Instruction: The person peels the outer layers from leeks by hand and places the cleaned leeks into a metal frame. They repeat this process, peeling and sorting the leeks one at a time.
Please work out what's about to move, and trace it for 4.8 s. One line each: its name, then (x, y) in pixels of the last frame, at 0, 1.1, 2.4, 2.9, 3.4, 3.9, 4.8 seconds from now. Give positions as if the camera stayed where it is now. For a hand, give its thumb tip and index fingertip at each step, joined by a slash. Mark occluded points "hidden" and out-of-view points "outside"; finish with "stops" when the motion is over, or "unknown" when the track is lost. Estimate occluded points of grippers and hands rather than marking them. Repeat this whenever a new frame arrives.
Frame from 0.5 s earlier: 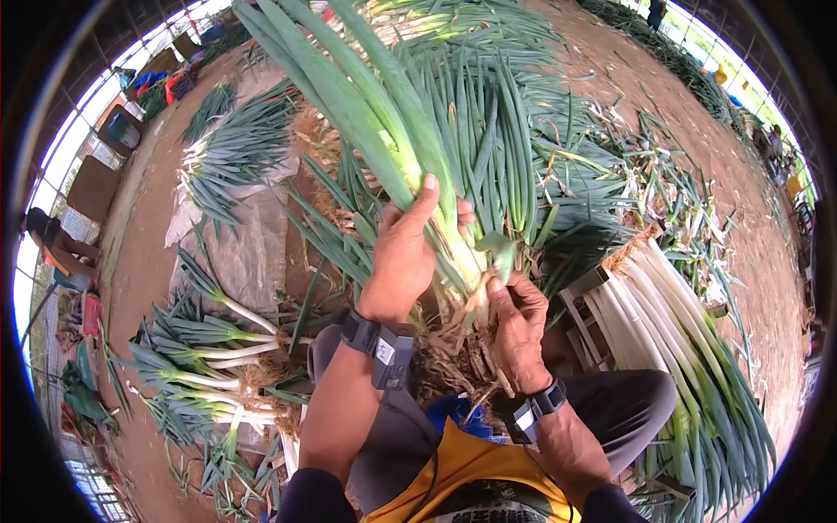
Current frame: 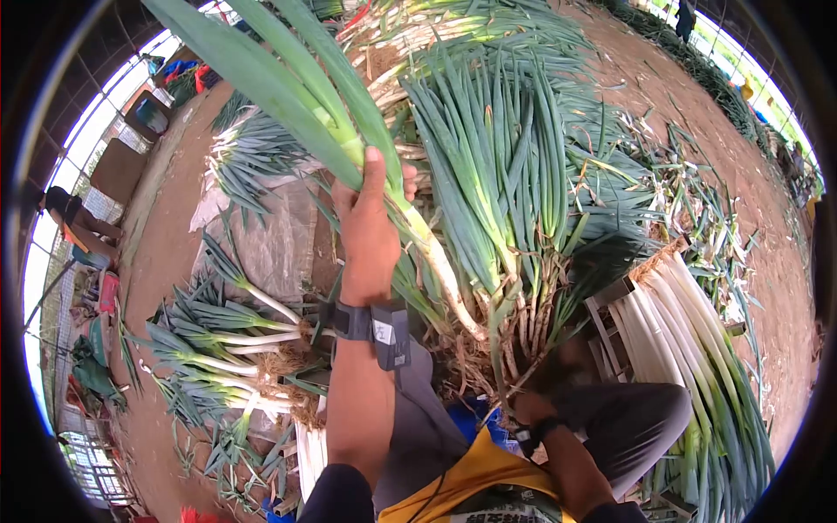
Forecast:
leek: (351, 146) (454, 146) (321, 156) (351, 152) (415, 177) (419, 187) (390, 186)
green outer leek leaf: hidden (480, 111) (444, 351) (629, 156) hidden hidden hidden
thin white leek skin: hidden hidden (415, 312) (395, 323) (448, 343) (458, 332) (476, 312)
left hand: (376, 150)/(395, 156) (455, 183)/(461, 167) (308, 152)/(338, 156) (345, 154)/(373, 158) (400, 158)/(423, 166) (401, 159)/(426, 170) (364, 159)/(391, 163)
right hand: (510, 404)/(514, 399) (494, 246)/(493, 237) (509, 398)/(509, 388) (714, 201)/(712, 187) (470, 355)/(472, 325) (489, 363)/(482, 347) (470, 334)/(476, 313)

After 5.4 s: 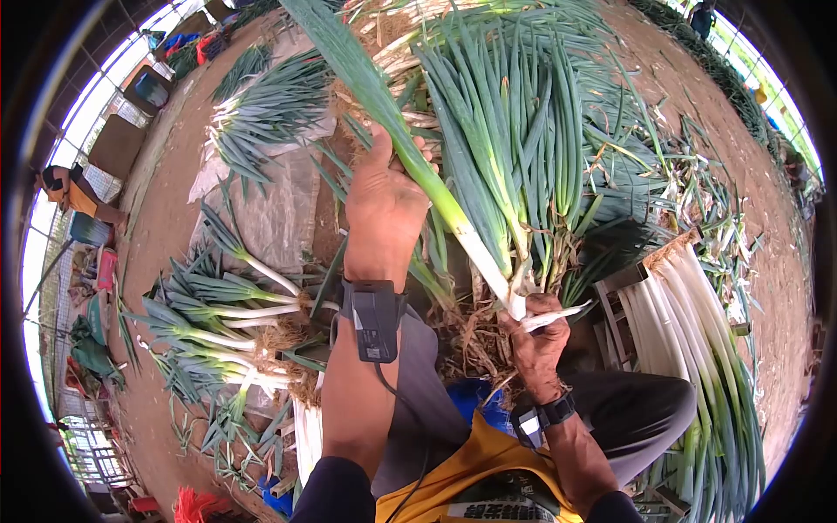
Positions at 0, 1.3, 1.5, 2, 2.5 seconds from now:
leek: (408, 154) (379, 163) (347, 150) (389, 135) (396, 155)
thin white leek skin: (549, 316) (502, 360) (506, 389) (694, 163) hidden
left hand: (371, 127)/(400, 127) (350, 135)/(372, 136) (317, 121)/(344, 113) (355, 117)/(386, 114) (388, 111)/(420, 126)
right hand: (499, 318)/(518, 306) (511, 372)/(505, 357) (510, 390)/(505, 377) (664, 194)/(687, 160) (473, 306)/(486, 302)

